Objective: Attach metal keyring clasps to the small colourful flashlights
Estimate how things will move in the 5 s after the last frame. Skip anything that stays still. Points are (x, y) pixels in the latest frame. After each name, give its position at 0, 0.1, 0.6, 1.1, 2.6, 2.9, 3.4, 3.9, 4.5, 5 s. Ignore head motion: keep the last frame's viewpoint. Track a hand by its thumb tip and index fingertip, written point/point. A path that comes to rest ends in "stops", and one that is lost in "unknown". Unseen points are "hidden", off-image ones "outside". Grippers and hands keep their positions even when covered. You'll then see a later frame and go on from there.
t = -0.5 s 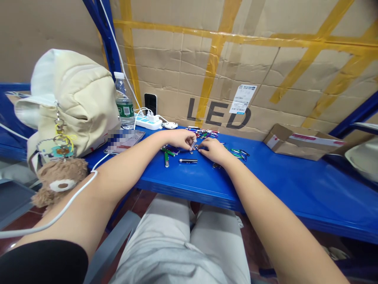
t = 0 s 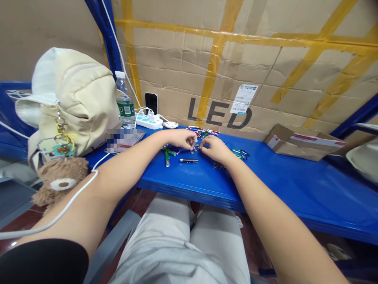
right hand: (201, 148)/(199, 148) (199, 148)/(198, 148) (194, 151)/(194, 150) (197, 142)/(197, 141) (202, 150)/(201, 152) (202, 150)/(203, 152) (196, 138)/(198, 141) (189, 153)/(191, 151) (194, 141)/(195, 139) (194, 140)/(193, 141)

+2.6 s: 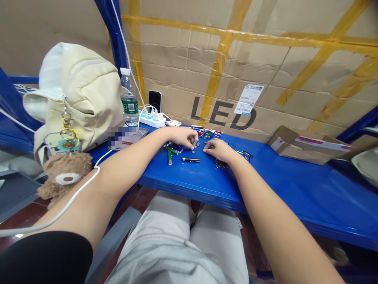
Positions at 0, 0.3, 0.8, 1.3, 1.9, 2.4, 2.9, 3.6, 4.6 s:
right hand: (204, 150)/(204, 151) (205, 149)/(206, 152) (199, 137)/(201, 140) (192, 153)/(193, 151) (197, 140)/(198, 139) (198, 139)/(196, 140) (220, 143)/(217, 141) (213, 138)/(210, 136) (207, 145)/(201, 144)

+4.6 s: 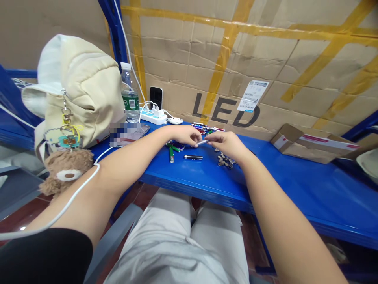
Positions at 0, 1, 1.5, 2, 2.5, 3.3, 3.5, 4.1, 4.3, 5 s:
silver mini flashlight: (201, 143) (210, 133) (209, 131) (209, 137) (210, 138) (210, 136) (211, 136) (209, 133) (209, 130) (207, 133)
metal keyring clasp: hidden hidden hidden (237, 152) (231, 142) (216, 139) (216, 139) (217, 138) (219, 135) (216, 132)
left hand: (197, 147)/(200, 145) (207, 130)/(204, 134) (207, 134)/(207, 132) (207, 139)/(208, 138) (208, 141)/(208, 140) (215, 141)/(209, 139) (214, 140)/(211, 139) (215, 137)/(212, 137) (217, 134)/(214, 135) (206, 136)/(206, 135)
right hand: (209, 143)/(203, 141) (213, 135)/(216, 135) (243, 148)/(244, 149) (238, 156)/(238, 154) (232, 144)/(235, 147) (213, 141)/(215, 144) (212, 142)/(214, 145) (218, 136)/(214, 142) (220, 134)/(217, 143) (214, 133)/(220, 141)

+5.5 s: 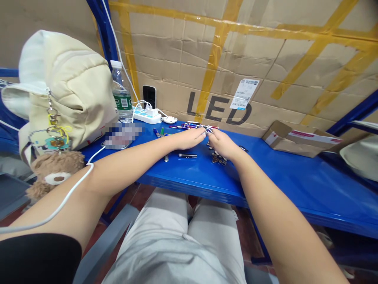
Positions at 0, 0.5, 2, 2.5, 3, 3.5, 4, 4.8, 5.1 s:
green mini flashlight: hidden hidden (200, 140) (200, 139) (199, 140) (192, 140) (194, 139) (195, 143) (195, 143)
left hand: (207, 135)/(207, 138) (200, 124)/(199, 126) (201, 147)/(201, 145) (201, 148)/(195, 147) (201, 148)/(195, 151) (196, 144)/(198, 144) (196, 143)/(195, 143) (197, 146)/(196, 146) (197, 147)/(195, 146)
right hand: (208, 134)/(208, 138) (219, 123)/(224, 131) (211, 149)/(212, 151) (206, 136)/(205, 137) (205, 141)/(200, 140) (219, 141)/(216, 141) (213, 149)/(215, 150) (199, 140)/(198, 140) (202, 138)/(200, 135)

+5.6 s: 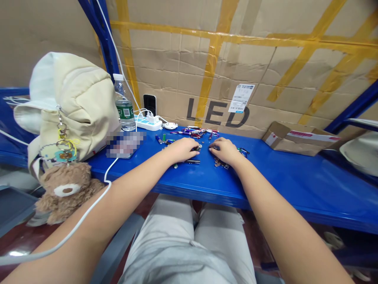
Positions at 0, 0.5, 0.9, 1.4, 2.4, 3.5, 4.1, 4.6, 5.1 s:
green mini flashlight: (197, 148) (198, 149) (197, 149) (197, 149) (198, 148) (199, 153) (201, 141) (202, 143) (196, 142)
green metal keyring clasp: hidden hidden hidden hidden hidden hidden hidden (231, 146) (207, 142)
left hand: (199, 152)/(197, 152) (199, 153)/(196, 153) (198, 153)/(197, 152) (198, 153)/(196, 153) (199, 153)/(198, 151) (201, 154)/(199, 155) (204, 143)/(203, 141) (203, 145)/(204, 142) (204, 142)/(200, 146)
right hand: (210, 149)/(208, 149) (209, 149)/(210, 150) (202, 146)/(201, 146) (224, 140)/(222, 139) (211, 146)/(206, 143) (208, 155)/(198, 137) (229, 143)/(225, 138) (230, 146)/(230, 150) (206, 147)/(206, 143)

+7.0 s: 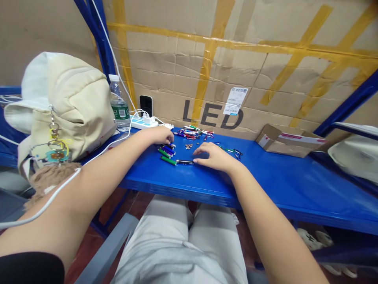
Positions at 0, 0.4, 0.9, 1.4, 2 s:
purple mini flashlight: (171, 145) (191, 137) (197, 158) (199, 156) (198, 154)
left hand: (168, 144)/(172, 144) (191, 141)/(190, 136) (199, 161)/(200, 157) (200, 161)/(199, 159) (199, 161)/(197, 158)
right hand: (195, 161)/(193, 156) (212, 152)/(211, 151) (212, 168)/(209, 167) (202, 153)/(202, 151) (211, 161)/(210, 160)

